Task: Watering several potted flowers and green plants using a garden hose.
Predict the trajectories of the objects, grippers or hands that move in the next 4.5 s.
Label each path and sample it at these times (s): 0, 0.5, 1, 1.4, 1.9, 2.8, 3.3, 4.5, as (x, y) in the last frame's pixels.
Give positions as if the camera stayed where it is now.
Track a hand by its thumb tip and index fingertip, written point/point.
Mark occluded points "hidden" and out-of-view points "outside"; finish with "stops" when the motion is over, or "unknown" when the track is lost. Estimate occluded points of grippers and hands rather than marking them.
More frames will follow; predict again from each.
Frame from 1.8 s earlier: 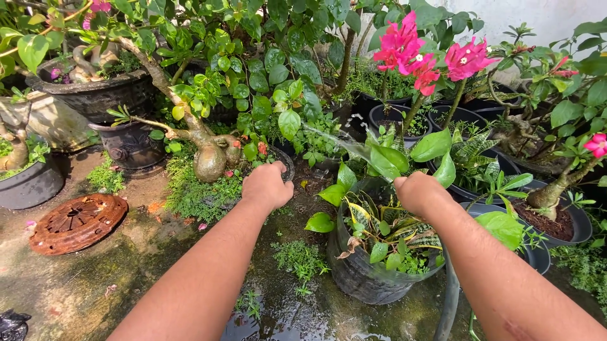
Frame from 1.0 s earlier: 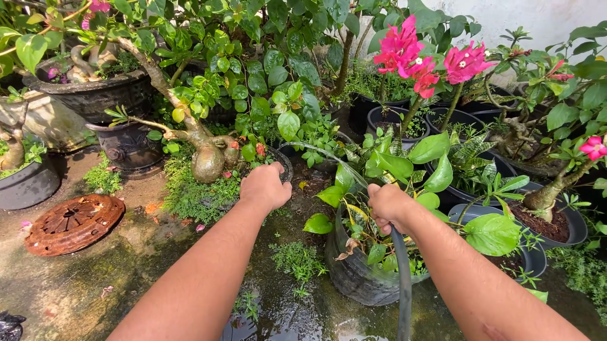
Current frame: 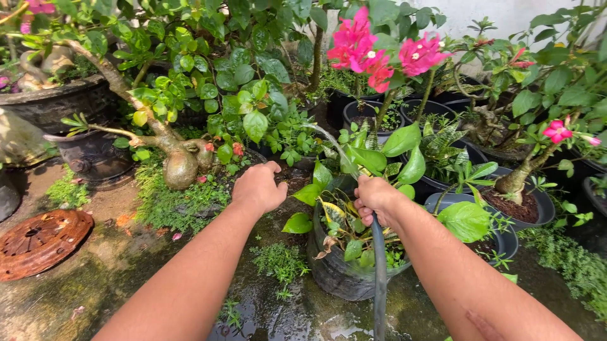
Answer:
grey garden hose: (380, 265) (539, 335) outside outside outside outside outside outside
left hand: (284, 188)/(276, 171) (397, 174)/(397, 155) outside outside outside outside outside outside
right hand: (361, 179)/(358, 194) (574, 238)/(563, 250) outside outside outside outside outside outside

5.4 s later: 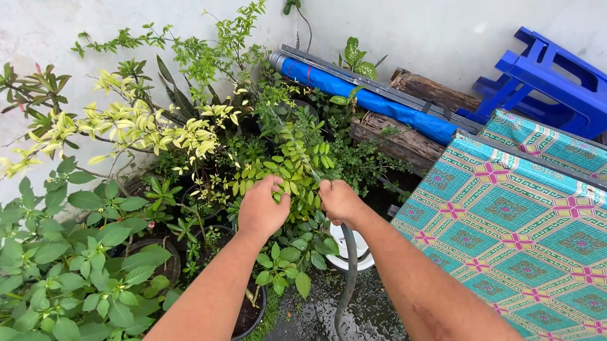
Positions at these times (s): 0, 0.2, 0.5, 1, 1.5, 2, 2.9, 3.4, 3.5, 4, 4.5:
grey garden hose: (353, 265) (360, 261) (363, 265) (355, 267) (364, 269) (383, 272) (392, 284) (389, 279) stops
left hand: (284, 197)/(279, 183) (291, 194)/(284, 182) (289, 198)/(284, 189) (272, 211)/(267, 201) (281, 212)/(276, 203) (302, 214)/(297, 203) (318, 223)/(313, 212) (313, 222)/(307, 212) stops
right hand: (323, 184)/(323, 199) (332, 180)/(331, 195) (335, 187)/(336, 200) (325, 197)/(326, 210) (333, 198)/(337, 213) (362, 199)/(367, 213) (372, 210)/(374, 225) (369, 205)/(371, 223) (370, 205)/(371, 222) (373, 207)/(373, 223) (374, 207)/(375, 223)

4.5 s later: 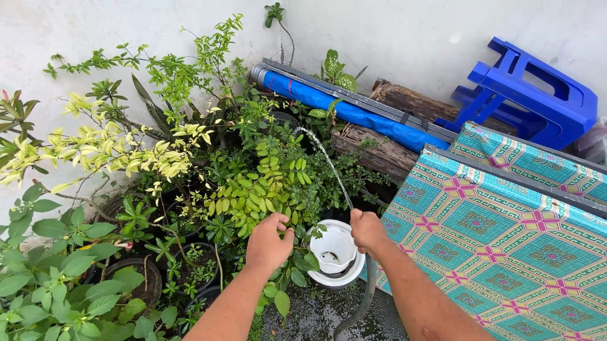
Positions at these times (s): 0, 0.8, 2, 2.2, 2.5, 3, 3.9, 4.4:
grey garden hose: (371, 284) (328, 304) (325, 235) (326, 234) (327, 234) (330, 236) (319, 266) (315, 277)
left hand: (289, 233)/(286, 223) (252, 252)/(249, 241) (259, 202)/(254, 195) (260, 201)/(255, 194) (257, 199)/(252, 192) (256, 201)/(252, 194) (253, 233)/(248, 226) (246, 246)/(241, 238)
right hand: (355, 214)/(356, 230) (312, 221)/(314, 243) (291, 178)/(297, 193) (294, 179)/(300, 194) (297, 178)/(303, 193) (298, 181)/(304, 199) (285, 217)/(293, 233) (281, 228)/(289, 244)

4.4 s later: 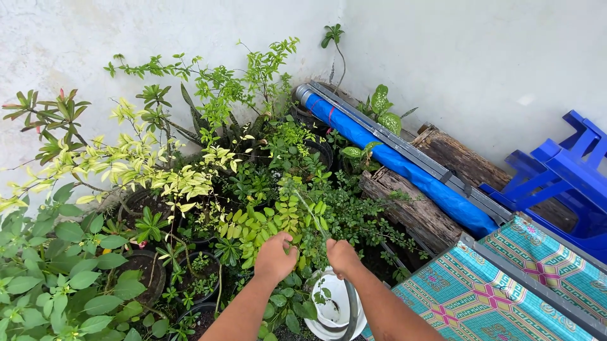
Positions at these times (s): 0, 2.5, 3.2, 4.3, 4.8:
grey garden hose: (354, 308) (359, 302) (374, 310) outside (366, 289)
right hand: (330, 241)/(334, 261) (339, 239)/(341, 259) (362, 248)/(363, 268) (382, 292)/(383, 316) (372, 292)/(375, 316)

